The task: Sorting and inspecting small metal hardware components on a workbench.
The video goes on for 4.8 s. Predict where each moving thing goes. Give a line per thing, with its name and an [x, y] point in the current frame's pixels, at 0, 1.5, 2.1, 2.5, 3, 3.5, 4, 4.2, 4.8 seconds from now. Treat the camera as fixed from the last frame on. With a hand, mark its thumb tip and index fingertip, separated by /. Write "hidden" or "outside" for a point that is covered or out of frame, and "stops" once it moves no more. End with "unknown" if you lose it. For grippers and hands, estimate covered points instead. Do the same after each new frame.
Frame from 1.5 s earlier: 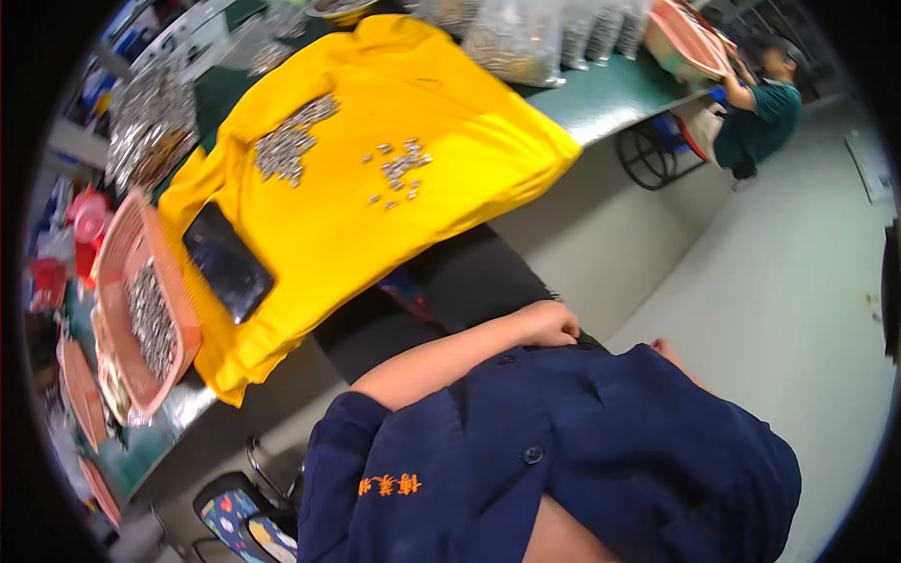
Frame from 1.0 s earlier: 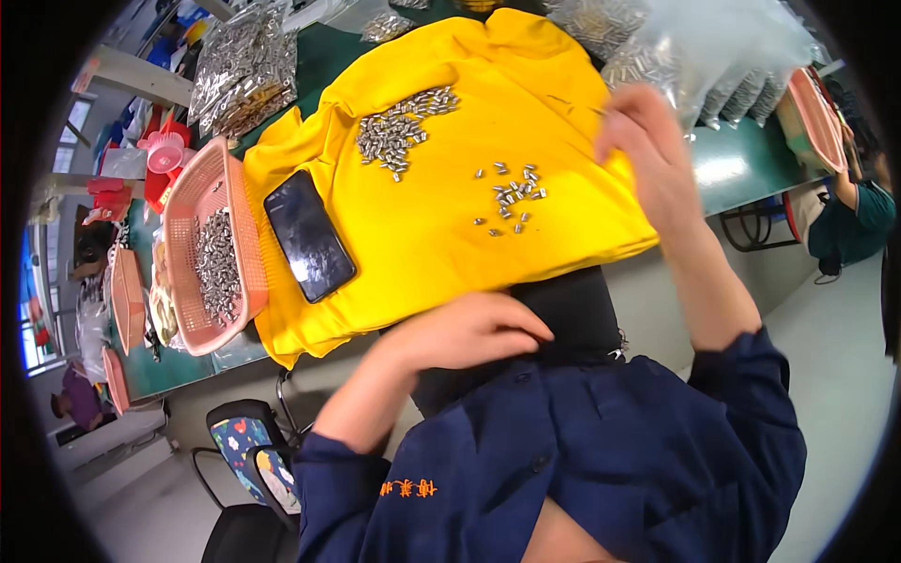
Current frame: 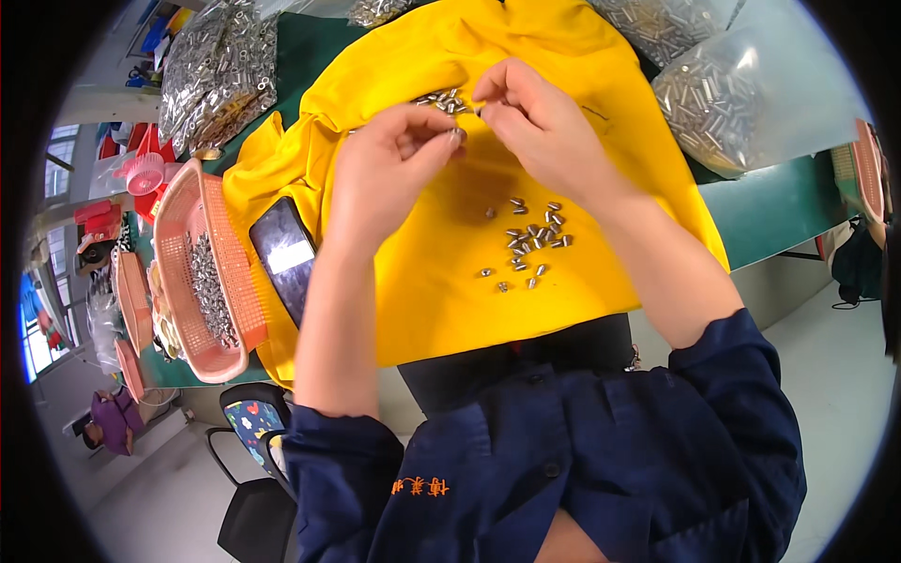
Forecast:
small metal thread gauge: [487, 110] [478, 145] [480, 155] [497, 101] [510, 94] [521, 89] [504, 114] [493, 134] [491, 149]
small silver metal cap: [458, 132] [446, 149] [458, 157] [514, 205] hidden hidden hidden hidden hidden
small silver metal cap: hidden hidden hidden hidden hidden hidden [445, 129] [471, 138] [469, 149]
left hand: [453, 143]/[452, 129] [430, 155]/[435, 138] [447, 159]/[449, 145] [501, 226]/[509, 218] [457, 122]/[454, 122] [457, 122]/[456, 122] [449, 143]/[450, 126] [452, 148]/[459, 130] [464, 159]/[464, 147]
right hand: [489, 111]/[488, 108] [480, 144]/[483, 141] [473, 156]/[477, 148] [504, 99]/[501, 98] [529, 100]/[526, 103] [522, 90]/[518, 90] [505, 116]/[503, 118] [492, 132]/[491, 129] [486, 153]/[492, 145]

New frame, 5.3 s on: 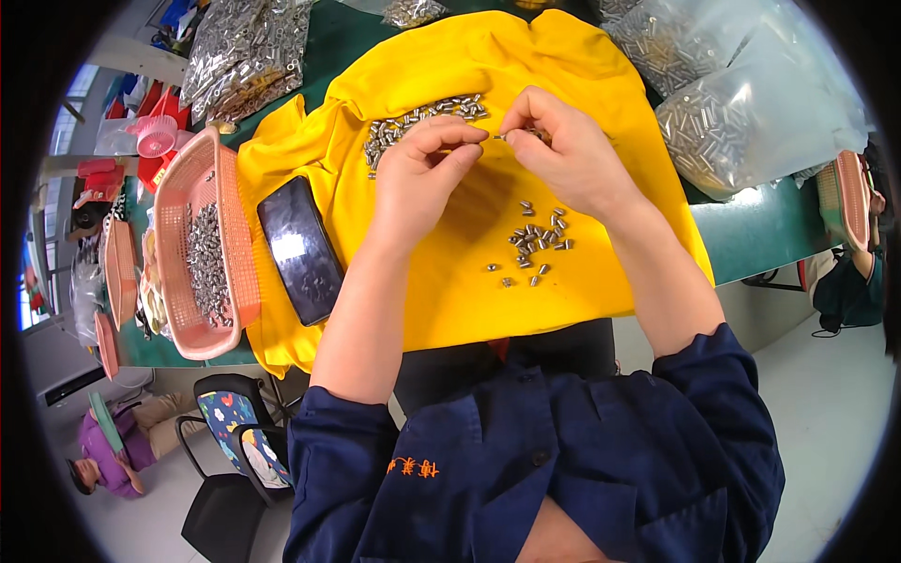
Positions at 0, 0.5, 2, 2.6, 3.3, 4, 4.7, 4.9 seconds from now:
small metal thread gauge: [518, 135] [517, 144] [521, 134] [518, 144] [523, 130] [523, 135] [539, 97] [543, 100]
left hand: [469, 144]/[476, 134] [474, 148]/[480, 134] [479, 142]/[485, 126] [485, 147]/[490, 135] [472, 133]/[483, 121] [481, 142]/[486, 127] [494, 172]/[505, 156] [473, 108]/[473, 96]
right hand: [513, 139]/[515, 137] [508, 147]/[508, 143] [517, 136]/[516, 134] [514, 144]/[513, 138] [520, 132]/[522, 129] [514, 138]/[517, 135] [541, 98]/[542, 99] [534, 98]/[537, 101]

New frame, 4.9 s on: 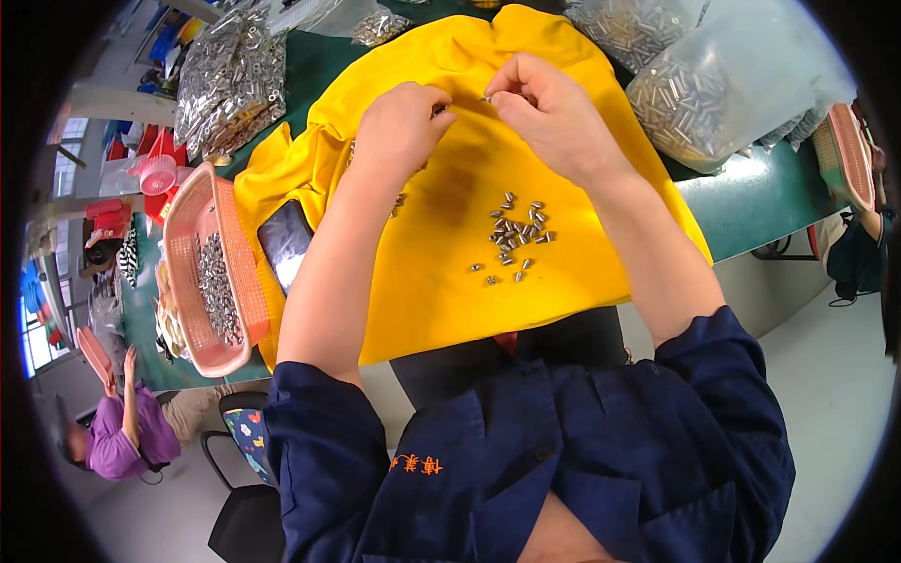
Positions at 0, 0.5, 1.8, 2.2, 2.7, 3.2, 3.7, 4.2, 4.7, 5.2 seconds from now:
small metal thread gauge: [503, 99] [493, 120] [484, 130] [491, 134] [481, 138] [508, 108] [496, 117] [481, 147] stops
small silver metal cap: [441, 110] [457, 129] [445, 136] [450, 138] [456, 140] [512, 196] [512, 196] [512, 196] hidden hidden
small silver metal cap: hidden hidden hidden hidden hidden hidden [414, 163] [449, 156] stops
left hand: [446, 115]/[445, 103] [446, 132]/[450, 120] [439, 142]/[444, 127] unknown
right hand: [494, 98]/[497, 100] [491, 121]/[491, 120] [482, 132]/[482, 129] [480, 139]/[480, 135] [474, 142]/[480, 136] [502, 111]/[502, 105] [491, 119]/[493, 114] [474, 153]/[475, 148] [475, 155]/[475, 149] [477, 148]/[477, 143]

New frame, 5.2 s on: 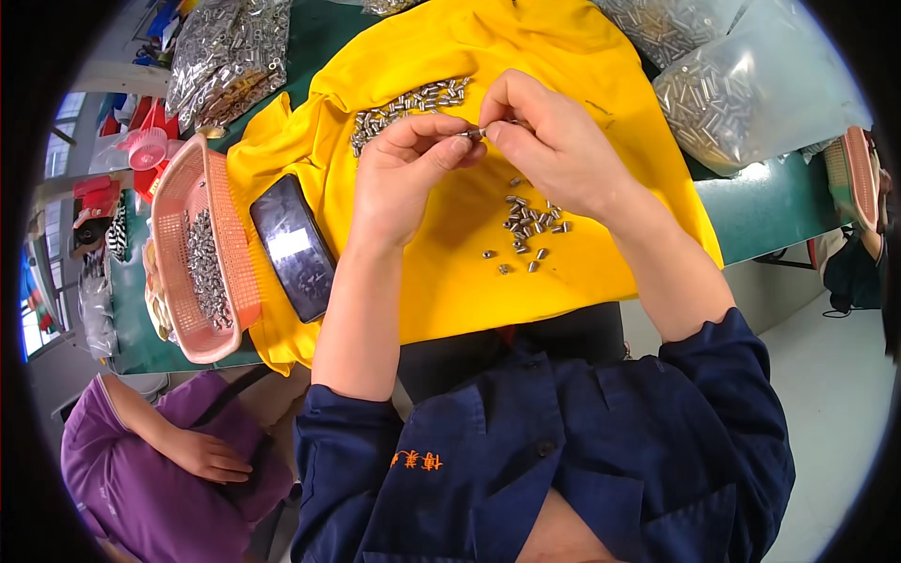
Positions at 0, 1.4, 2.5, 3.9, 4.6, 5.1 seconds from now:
small metal thread gauge: [500, 129] [486, 155] [493, 155] [513, 81] [532, 73] [511, 94]
small silver metal cap: [472, 134] [465, 163] [473, 161] outside hidden hidden
left hand: [457, 141]/[459, 124] [456, 170]/[458, 154] [463, 169]/[464, 152] outside [423, 138]/[421, 123] [412, 137]/[412, 128]
right hand: [498, 127]/[498, 122] [482, 158]/[487, 151] [487, 158]/[495, 148] [514, 86]/[517, 78] [523, 73]/[525, 70] [502, 98]/[507, 93]

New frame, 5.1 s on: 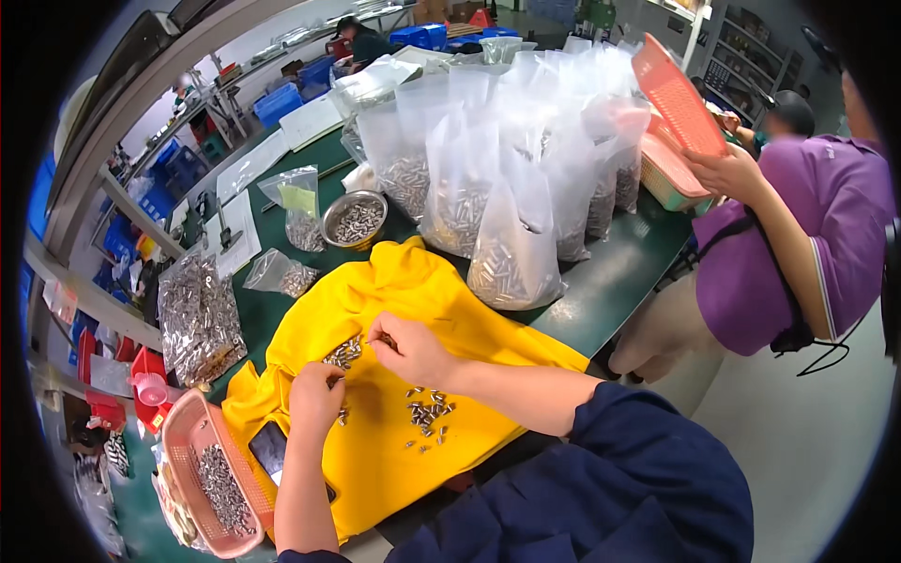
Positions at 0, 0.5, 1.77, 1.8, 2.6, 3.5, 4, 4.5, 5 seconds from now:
small metal thread gauge: [380, 339] [367, 353] [387, 360] [387, 359] [384, 356] [387, 326] [371, 340] [370, 346] [386, 356]
small silver metal cap: [338, 380] [358, 367] [378, 366] [371, 367] [372, 365] hidden hidden hidden hidden
left hand: [340, 381]/[338, 374] [354, 374]/[353, 365] [370, 372]/[369, 363] [365, 372]/[363, 364] [362, 370]/[361, 361] [409, 402]/[412, 393] [351, 357]/[347, 356] [353, 372]/[350, 360] [369, 370]/[367, 358]
right hand: [376, 344]/[378, 339] [370, 353]/[368, 349] [385, 359]/[386, 353] [387, 355]/[387, 349] [381, 362]/[382, 357] [386, 327]/[387, 325] [373, 342]/[373, 337] [371, 347]/[371, 341] [383, 359]/[381, 358]

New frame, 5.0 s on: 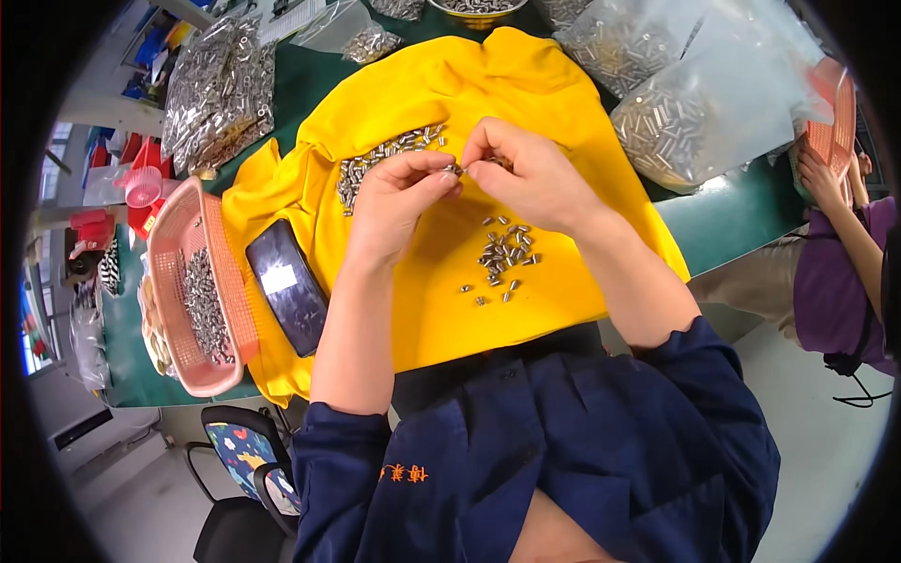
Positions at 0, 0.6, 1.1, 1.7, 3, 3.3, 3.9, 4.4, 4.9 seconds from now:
small metal thread gauge: [481, 166] [480, 171] [491, 152] [488, 163] [504, 131] [496, 150] [495, 159] [491, 163] [503, 141]
small silver metal cap: hidden hidden hidden hidden [438, 141] [457, 156] [466, 162] [465, 164] [440, 158]
left hand: [446, 177]/[448, 160] [460, 179]/[460, 168] [448, 169]/[453, 158] [449, 170]/[453, 156] [433, 136]/[441, 129] [453, 162]/[452, 148] [464, 170]/[463, 158] [462, 172]/[463, 158] [443, 162]/[446, 152]
right hand: [477, 168]/[474, 165] [478, 174]/[483, 168] [485, 156]/[488, 151] [481, 168]/[482, 162] [502, 133]/[504, 127] [492, 151]/[494, 146] [489, 164]/[491, 156] [487, 166]/[491, 158] [492, 149]/[496, 144]

